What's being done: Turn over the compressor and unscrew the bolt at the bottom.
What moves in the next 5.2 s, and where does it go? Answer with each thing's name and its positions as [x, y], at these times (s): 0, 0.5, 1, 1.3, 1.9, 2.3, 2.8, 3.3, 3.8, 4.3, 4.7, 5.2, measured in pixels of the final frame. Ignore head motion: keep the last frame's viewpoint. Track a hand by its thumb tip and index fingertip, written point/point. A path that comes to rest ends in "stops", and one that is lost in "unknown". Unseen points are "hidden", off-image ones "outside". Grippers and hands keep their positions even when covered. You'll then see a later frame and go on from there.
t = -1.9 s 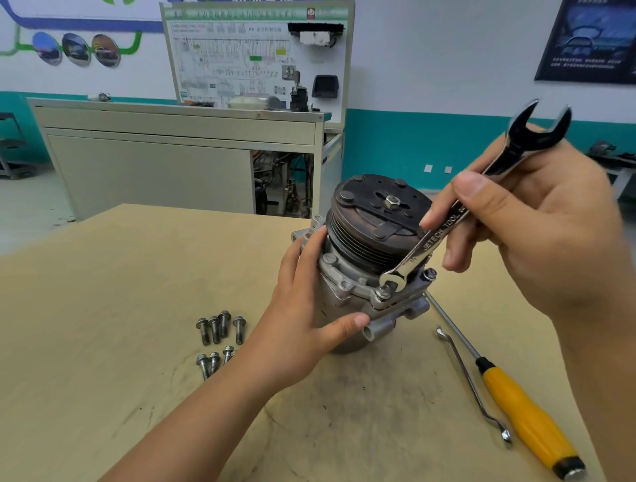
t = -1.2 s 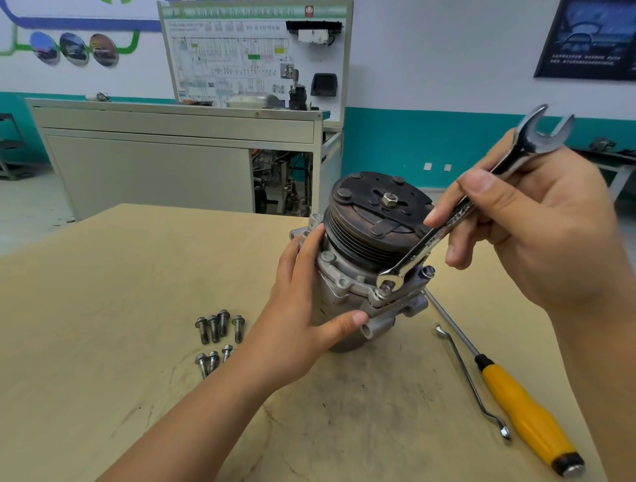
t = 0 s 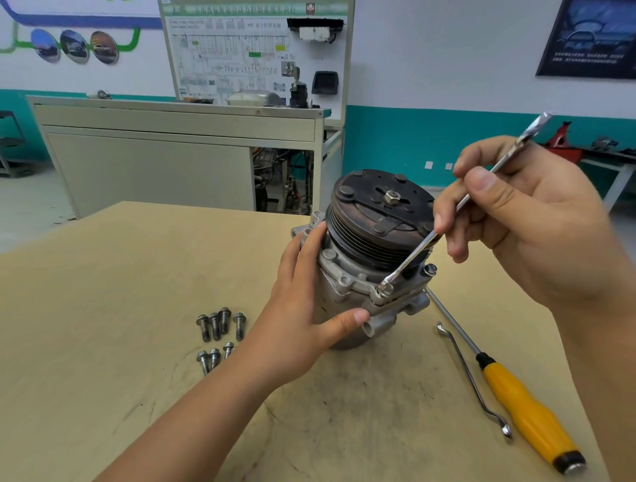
silver open-end wrench: [463, 202] [474, 203] [475, 206] [474, 203] [477, 201] [473, 204] [443, 195] [448, 196] [474, 212] [473, 214] [488, 208] [488, 217]
right hand: [475, 172]/[460, 171] [482, 172]/[469, 171] [477, 176]/[464, 176] [473, 174]/[460, 174] [472, 173]/[467, 172] [471, 175]/[463, 178] [433, 165]/[425, 162] [438, 176]/[429, 181] [466, 205]/[442, 171] [487, 180]/[458, 182] [459, 182]/[455, 198] [471, 197]/[434, 230]

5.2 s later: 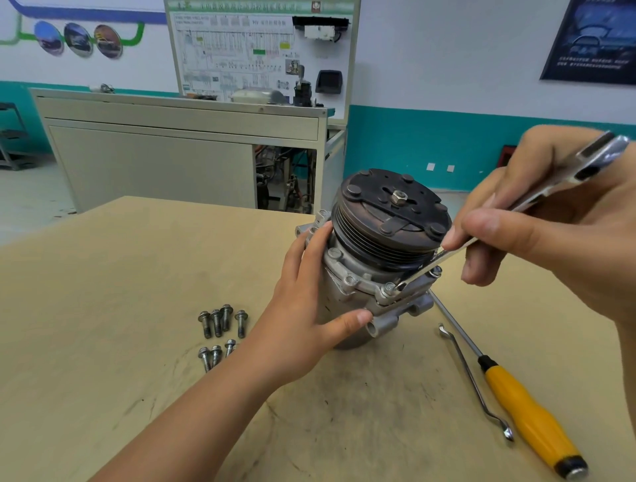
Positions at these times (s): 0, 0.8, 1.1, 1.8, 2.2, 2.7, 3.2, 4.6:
silver open-end wrench: [500, 219] [474, 233] [503, 211] [495, 225] [492, 218] [481, 208] [436, 198] [531, 177]
left hand: [373, 312]/[331, 216] [373, 313]/[333, 216] [374, 313]/[331, 216] [374, 313]/[333, 216] [375, 314]/[332, 214] [376, 317]/[335, 216] [375, 316]/[332, 218] [384, 301]/[364, 267]
right hand: [484, 199]/[442, 231] [456, 215]/[448, 207] [480, 179]/[495, 178] [485, 198]/[459, 202] [512, 182]/[479, 199] [497, 163]/[445, 157] [441, 169]/[412, 181] [549, 115]/[507, 140]

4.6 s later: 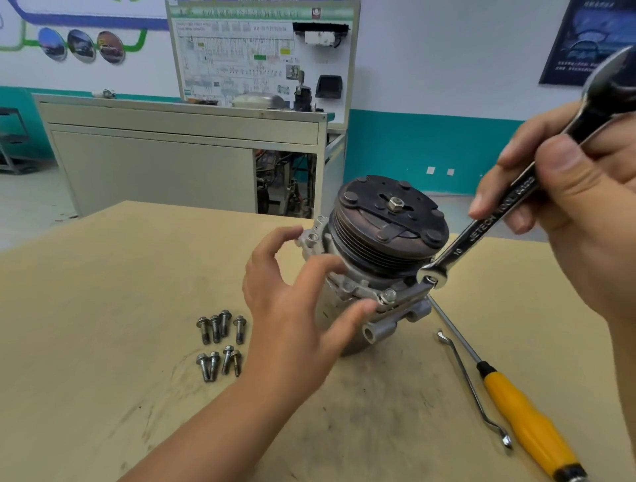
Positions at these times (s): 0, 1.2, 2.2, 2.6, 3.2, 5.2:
silver open-end wrench: [524, 186] [472, 234] [514, 210] [519, 202] [507, 197] [484, 223]
short steel flange bolt: [389, 296] [236, 364] hidden hidden [259, 370] [259, 370]
left hand: [381, 307]/[362, 273] [236, 345]/[238, 355] [408, 338]/[332, 217] [397, 324]/[341, 203] [340, 307]/[324, 223] [341, 297]/[315, 227]
right hand: [540, 126]/[499, 149] [458, 204]/[430, 218] [498, 163]/[496, 179] [512, 160]/[514, 161] [507, 156]/[495, 183] [182, 421]/[178, 411]

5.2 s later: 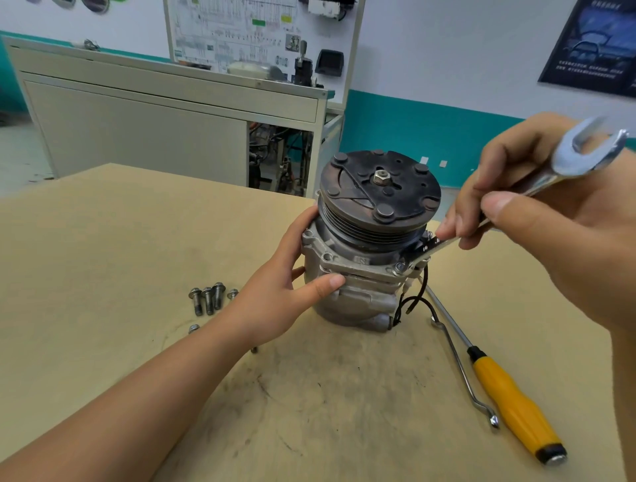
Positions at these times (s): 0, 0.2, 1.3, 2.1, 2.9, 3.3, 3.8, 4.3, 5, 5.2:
silver open-end wrench: [502, 207] [499, 204] [479, 183] [475, 179] [478, 175] [451, 176] [434, 173] [451, 176] [469, 182] [472, 185]
left hand: [345, 275]/[321, 201] [345, 275]/[322, 201] [348, 275]/[323, 200] [350, 276]/[322, 198] [477, 140]/[502, 155] [474, 142]/[526, 150] [477, 128]/[498, 168] [485, 171]/[481, 183] [513, 189]/[504, 190] [498, 205]/[492, 185]

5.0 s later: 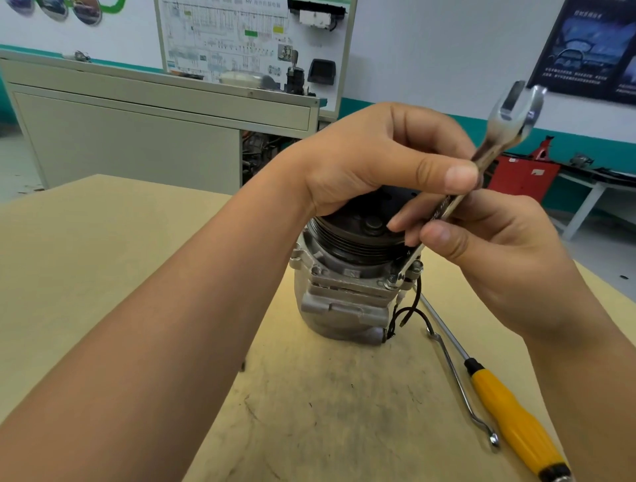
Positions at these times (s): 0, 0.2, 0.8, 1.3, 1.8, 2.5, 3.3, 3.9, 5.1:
silver open-end wrench: [459, 194] [463, 197] [451, 187] [426, 181] [436, 188] [444, 194] [457, 191] [442, 182] [428, 183]
left hand: [505, 202]/[496, 202] [491, 218]/[483, 196] [467, 176]/[510, 194] [474, 184]/[472, 186] [505, 163]/[521, 202] [458, 207]/[447, 194] [488, 205]/[501, 209] [473, 142]/[483, 188] [479, 142]/[482, 184]
right hand: [424, 224]/[393, 217] [416, 229]/[395, 230] [415, 216]/[398, 247] [392, 225]/[384, 226] [403, 226]/[393, 255] [399, 243]/[393, 250] [416, 229]/[397, 243] [396, 216]/[390, 244] [394, 216]/[395, 228]

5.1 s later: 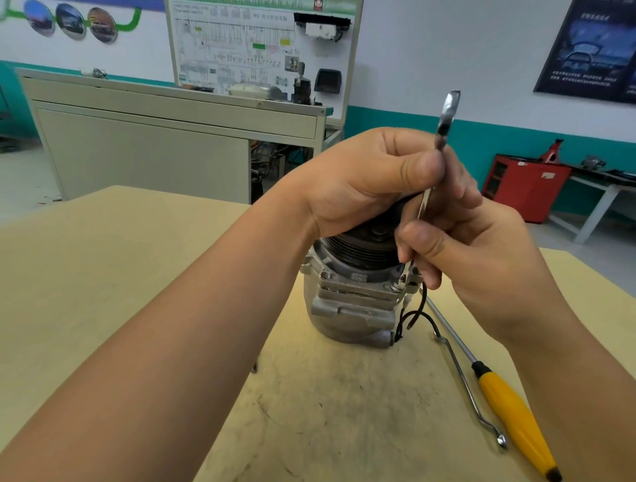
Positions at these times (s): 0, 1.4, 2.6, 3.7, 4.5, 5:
silver open-end wrench: [427, 193] [470, 194] [482, 195] [470, 197] [403, 220] [419, 210]
left hand: [470, 157]/[477, 193] [454, 188]/[502, 133] [471, 190]/[519, 154] [479, 186]/[516, 187] [443, 212]/[424, 218] [456, 201]/[446, 217]
right hand: [397, 223]/[399, 233] [435, 211]/[419, 198] [449, 213]/[427, 199] [443, 208]/[419, 208] [396, 244]/[390, 255] [390, 279]/[393, 260]

